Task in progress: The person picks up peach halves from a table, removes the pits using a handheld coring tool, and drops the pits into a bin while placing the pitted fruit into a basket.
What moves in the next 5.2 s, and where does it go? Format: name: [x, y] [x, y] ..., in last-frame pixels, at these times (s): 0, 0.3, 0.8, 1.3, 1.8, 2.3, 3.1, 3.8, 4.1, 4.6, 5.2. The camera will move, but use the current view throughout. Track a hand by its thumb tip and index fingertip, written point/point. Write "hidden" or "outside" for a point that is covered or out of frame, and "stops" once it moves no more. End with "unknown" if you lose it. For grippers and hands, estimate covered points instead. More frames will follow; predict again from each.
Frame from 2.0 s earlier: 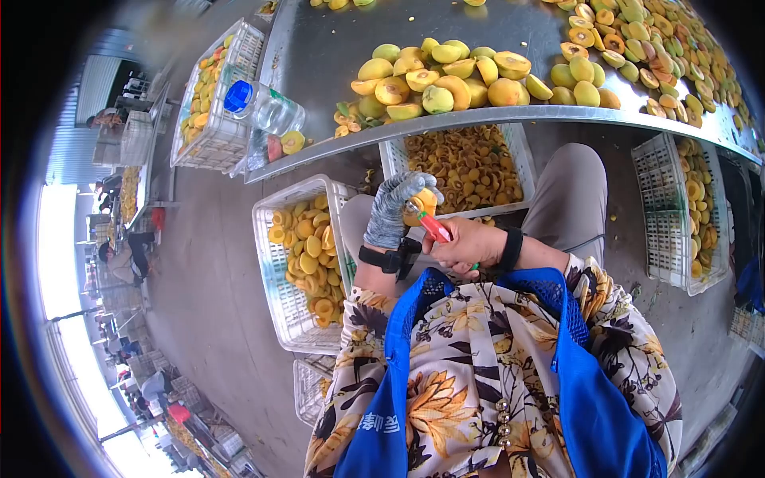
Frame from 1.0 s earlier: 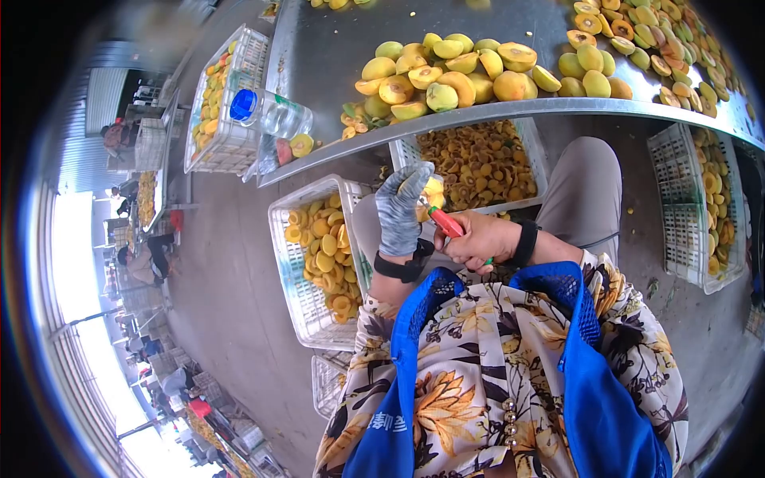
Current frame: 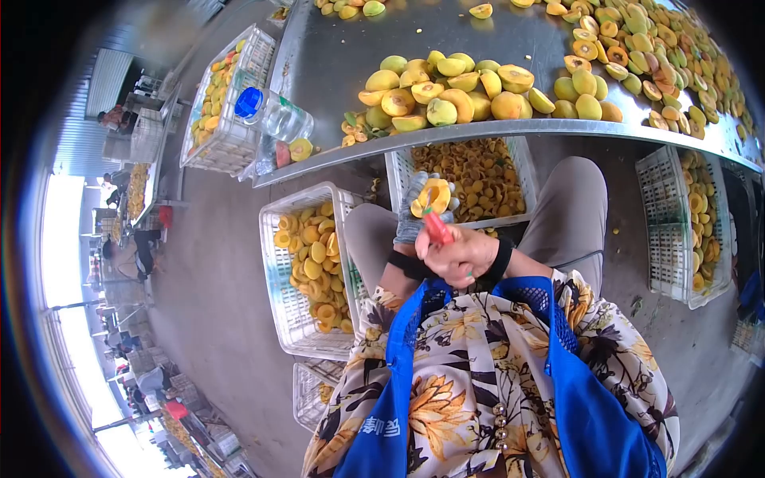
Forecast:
red-handled coring tool: [436, 227] [467, 181] [434, 202] [477, 172] [494, 179] [481, 153] [442, 212] [474, 185] [463, 189] [458, 208] [460, 225]
yellow peach half: [432, 197] [411, 189] [437, 188] hidden hidden hidden hidden hidden hidden hidden hidden
yellow peach half: [409, 123] [409, 123] [409, 123] [409, 123] [406, 118] [443, 168] [427, 183] [415, 195] [439, 199] [425, 204] [445, 202]
left hand: [415, 178]/[435, 179] [386, 166]/[409, 171] [416, 184]/[426, 176] [316, 203]/[310, 197] [421, 127]/[399, 110] [424, 168]/[420, 146] [435, 203]/[436, 186] [380, 181]/[420, 177] [418, 186]/[437, 185] [402, 191]/[419, 183] [434, 195]/[432, 179]
right hand: [437, 254]/[429, 247] [451, 199]/[457, 193] [434, 215]/[440, 202] [476, 182]/[484, 170] [482, 190]/[490, 180] [459, 173]/[452, 162] [451, 216]/[454, 204] [454, 195]/[461, 189] [442, 208]/[452, 184] [453, 222]/[462, 199] [463, 242]/[470, 230]

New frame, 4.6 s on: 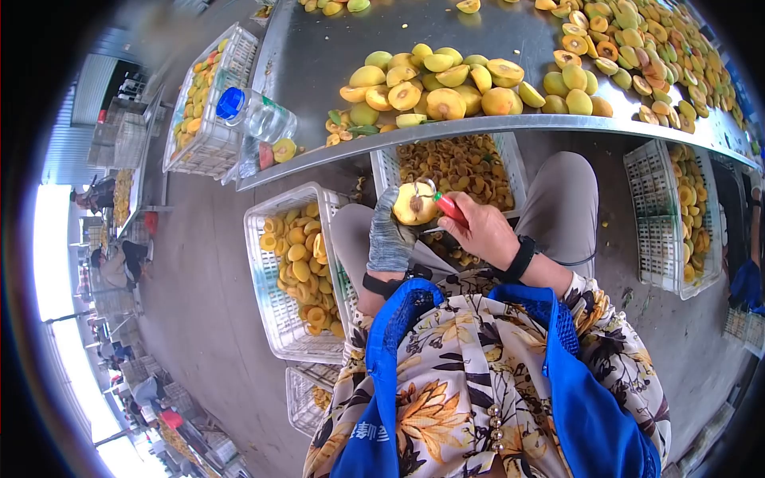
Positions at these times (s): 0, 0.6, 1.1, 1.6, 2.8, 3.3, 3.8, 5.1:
red-handled coring tool: [449, 207] [451, 224] [440, 215] [439, 228] [433, 236] [424, 236] [462, 183] [486, 167]
yellow peach half: [415, 203] [437, 201] [426, 195] [431, 211] [422, 213] [417, 210] [316, 227] hidden
left hand: [391, 191]/[408, 182] [424, 194]/[421, 178] [408, 181]/[416, 173] [424, 191]/[426, 181] [409, 185]/[415, 183] [405, 183]/[418, 185] [306, 205]/[301, 206] [435, 125]/[408, 108]
right hand: [444, 221]/[453, 198] [454, 241]/[461, 229] [449, 231]/[452, 220] [451, 247]/[452, 233] [439, 268]/[432, 261] [425, 268]/[418, 262] [455, 200]/[464, 192] [475, 182]/[493, 178]

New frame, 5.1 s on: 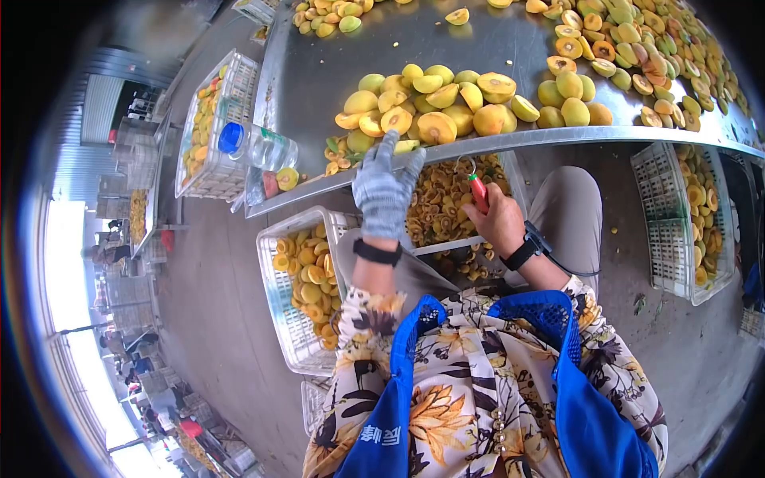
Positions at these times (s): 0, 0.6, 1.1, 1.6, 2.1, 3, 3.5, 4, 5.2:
red-handled coring tool: [478, 191] [474, 163] [482, 169] [451, 204] [452, 208] [478, 204] [490, 201] [469, 175] [445, 243]
yellow-green peach half: [406, 146] [406, 146] [406, 146] [406, 146] [406, 146] [406, 146] [403, 127] [436, 193] [428, 220]
left hand: [421, 156]/[394, 139] [387, 139]/[383, 134] [447, 155]/[416, 164] [543, 256]/[538, 231] [540, 281]/[533, 255] [358, 147]/[339, 145] [416, 144]/[395, 129] [438, 211]/[415, 165] [410, 209]/[421, 199]
right hand: [468, 207]/[486, 202] [460, 180]/[472, 171] [466, 186]/[473, 177] [439, 219]/[442, 209] [446, 225]/[449, 215] [464, 225]/[473, 210] [480, 215]/[484, 200] [447, 195]/[446, 175] [446, 262]/[454, 246]

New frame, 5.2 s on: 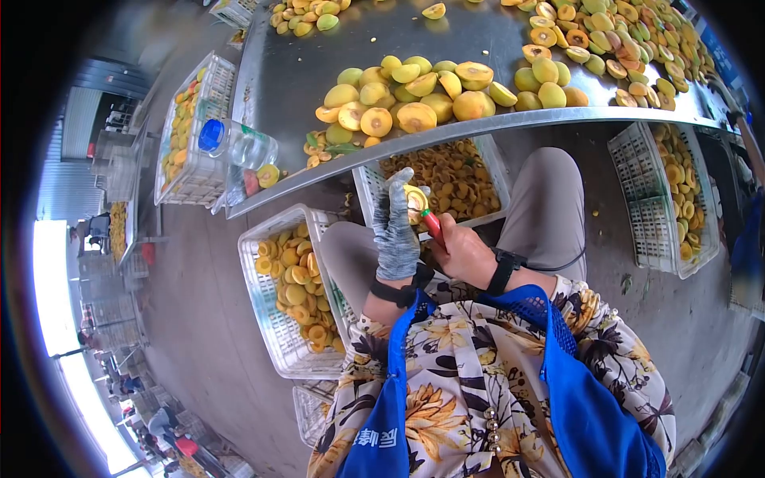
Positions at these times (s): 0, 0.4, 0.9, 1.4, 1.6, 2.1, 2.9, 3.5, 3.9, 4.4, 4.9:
red-handled coring tool: [433, 225] [420, 241] [421, 248] [417, 245] [417, 243] [411, 230] [443, 190] [443, 170] [401, 172] [413, 203] [408, 216]
yellow-green peach half: [414, 203] [404, 222] [404, 226] [396, 224] [404, 217] [400, 201] hidden hidden hidden hidden hidden
yellow peach half: [375, 122] [375, 122] [375, 122] [375, 122] [375, 122] [375, 122] [375, 122] [378, 129] [373, 187] [391, 183] [387, 202]
left hand: [396, 189]/[406, 181] [394, 189]/[409, 196] [395, 197]/[407, 205] [383, 195]/[405, 205] [391, 189]/[406, 197] [392, 173]/[403, 179] [298, 173]/[283, 165] [364, 109]/[376, 114] [351, 167]/[374, 167] [368, 172]/[376, 162] [372, 174]/[382, 171]
right hand: [434, 244]/[442, 227] [433, 258]/[434, 241] [428, 268]/[426, 254] [422, 274]/[413, 269] [423, 273]/[413, 268] [413, 259]/[404, 253] [445, 207]/[452, 203] [427, 191]/[441, 153] [390, 197]/[402, 165] [409, 221]/[421, 203] [413, 229]/[413, 215]

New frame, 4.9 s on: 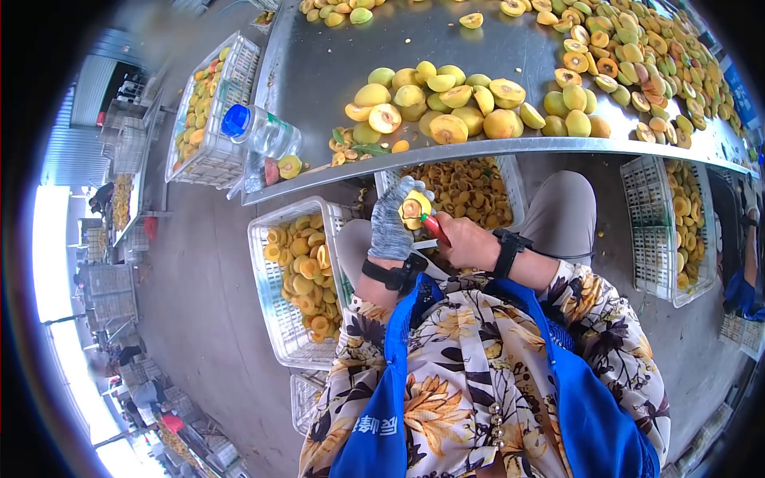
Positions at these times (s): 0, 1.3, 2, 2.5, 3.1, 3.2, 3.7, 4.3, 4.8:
red-handled coring tool: [434, 227] [429, 238] [428, 235] [436, 218] [462, 206] [473, 206] [473, 175] [436, 197] [445, 216]
yellow peach half: [414, 210] [414, 218] [415, 207] [351, 197] hidden hidden hidden hidden hidden
yellow peach half: [384, 118] [384, 118] [384, 118] [384, 118] [388, 115] [391, 113] [417, 136] [406, 181] [431, 186]
left hand: [405, 183]/[413, 180] [408, 184]/[421, 187] [401, 170]/[422, 183] [321, 183]/[341, 177] [390, 118]/[369, 107] [397, 115]/[377, 103] [422, 142]/[410, 119] [381, 168]/[397, 159] [415, 172]/[418, 162]
right hand: [438, 240]/[438, 226] [432, 264]/[426, 256] [430, 266]/[418, 261] [436, 250]/[425, 242] [455, 221]/[461, 205] [464, 220]/[471, 202] [457, 198]/[475, 159] [433, 216]/[440, 190] [444, 231]/[450, 216]

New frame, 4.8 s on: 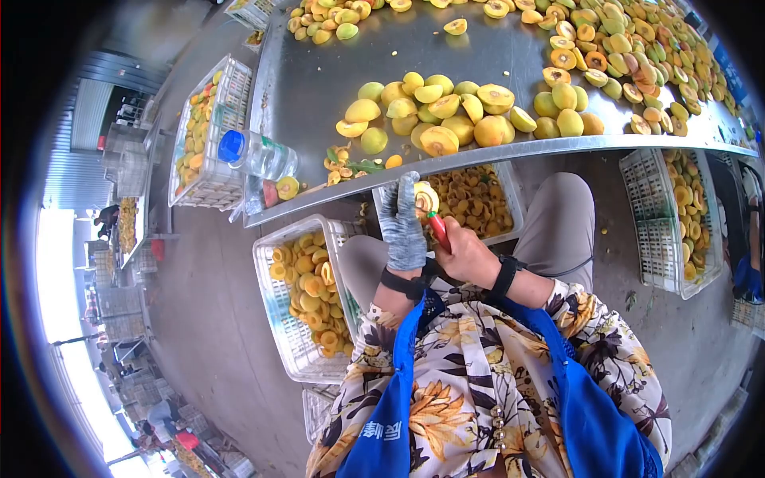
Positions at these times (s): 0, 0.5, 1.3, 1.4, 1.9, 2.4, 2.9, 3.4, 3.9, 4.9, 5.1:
red-handled coring tool: [439, 229] [429, 243] [420, 243] [419, 246] [454, 214] [462, 231] [451, 187] [426, 192] [427, 224] [428, 234] [425, 242]
yellow peach half: [423, 201] [412, 225] [407, 215] [405, 215] hidden hidden hidden hidden hidden hidden hidden
yellow-green peach half: [374, 141] [374, 141] [374, 141] [374, 141] [374, 141] [373, 155] [372, 175] [399, 208] [399, 206] [404, 210] [398, 224]
left hand: [405, 188]/[408, 178] [406, 193]/[417, 193] [399, 194]/[412, 191] [398, 194]/[403, 192] [302, 239]/[296, 236] [383, 131]/[380, 129] [359, 152]/[380, 162] [369, 196]/[385, 184] [379, 196]/[389, 182] [388, 193]/[403, 186] [394, 192]/[408, 193]
right hand: [439, 245]/[444, 230] [436, 260]/[432, 244] [419, 268]/[407, 263] [416, 270]/[407, 267] [458, 229]/[458, 220] [462, 242]/[464, 233] [434, 212]/[440, 179] [411, 213]/[421, 196] [424, 242]/[427, 220] [425, 253]/[424, 232] [431, 258]/[427, 242]

